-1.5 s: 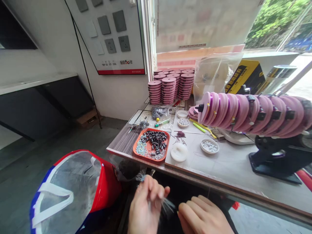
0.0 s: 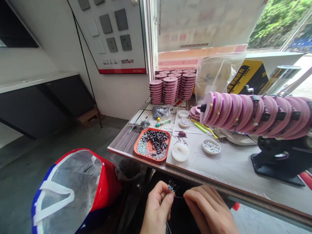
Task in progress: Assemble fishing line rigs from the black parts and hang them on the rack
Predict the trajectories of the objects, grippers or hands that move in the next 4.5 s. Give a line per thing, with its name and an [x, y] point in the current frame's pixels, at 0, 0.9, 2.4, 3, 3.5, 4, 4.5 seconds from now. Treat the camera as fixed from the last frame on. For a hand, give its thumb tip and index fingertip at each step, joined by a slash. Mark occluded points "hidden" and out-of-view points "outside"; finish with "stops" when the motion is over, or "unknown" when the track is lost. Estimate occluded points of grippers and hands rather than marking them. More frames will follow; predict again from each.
bundle of thin wires with small beads: [170, 190] [166, 196] [168, 189] [165, 194] [154, 191] [159, 185] [171, 191]
thin fishing line: [179, 197] [181, 193] [178, 197] [180, 197] [179, 211] hidden hidden
left hand: [176, 188]/[172, 199] [176, 191]/[175, 200] [174, 187]/[172, 197] [179, 192]/[178, 200] [154, 175]/[150, 190] [163, 180]/[161, 189] [178, 189]/[173, 200]
right hand: [190, 198]/[185, 202] [193, 197]/[187, 196] [189, 198]/[182, 198] [188, 199]/[183, 187] [188, 203]/[197, 229] [194, 205]/[194, 218] [188, 199]/[183, 205]

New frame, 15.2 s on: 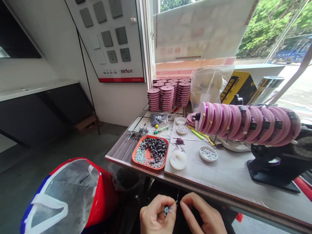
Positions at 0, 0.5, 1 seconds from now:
bundle of thin wires with small beads: hidden [152, 197] [162, 195]

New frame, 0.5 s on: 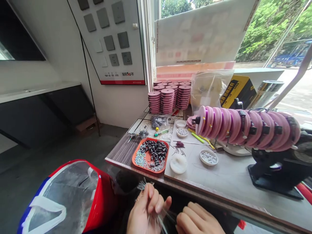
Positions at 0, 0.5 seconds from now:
bundle of thin wires with small beads: [152, 201] [162, 199]
left hand: [148, 184]/[145, 198] [167, 197]/[168, 209]

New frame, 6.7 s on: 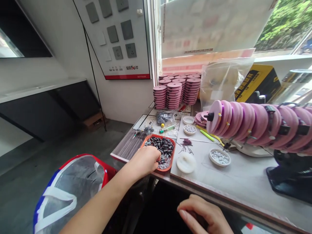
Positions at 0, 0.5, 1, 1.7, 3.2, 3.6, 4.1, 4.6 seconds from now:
bundle of thin wires with small beads: [142, 135] [159, 187] [160, 195] [170, 203] [169, 202] [170, 203] [166, 202] [163, 194]
small black rig part: hidden [170, 196] [172, 202] [182, 205] hidden hidden hidden hidden
left hand: [154, 162]/[159, 166] [166, 197]/[169, 196] [166, 204]/[172, 205] [179, 211]/[181, 218] [178, 202]/[172, 209] [181, 204]/[175, 215] [180, 202]/[182, 212] [164, 189]/[164, 196]

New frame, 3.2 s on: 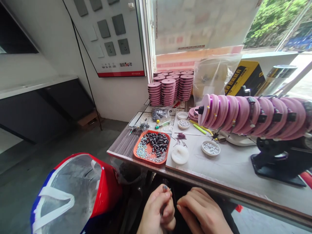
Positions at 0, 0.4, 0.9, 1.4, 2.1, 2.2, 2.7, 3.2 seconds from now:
bundle of thin wires with small beads: [164, 192] [165, 192] [161, 191] [158, 184] [168, 191] [168, 191] [166, 190] [167, 195]
left hand: [172, 190]/[168, 198] [175, 191]/[170, 202] [174, 190]/[176, 199] [158, 179]/[160, 186] [171, 187]/[170, 197] [172, 188]/[169, 198] [172, 190]/[169, 198] [175, 192]/[172, 203]
right hand: [181, 200]/[182, 215] [184, 195]/[183, 205] [183, 200]/[179, 192] [189, 205]/[189, 214] [186, 202]/[183, 211] [186, 202]/[184, 213] [187, 201]/[184, 208] [186, 195]/[187, 207]

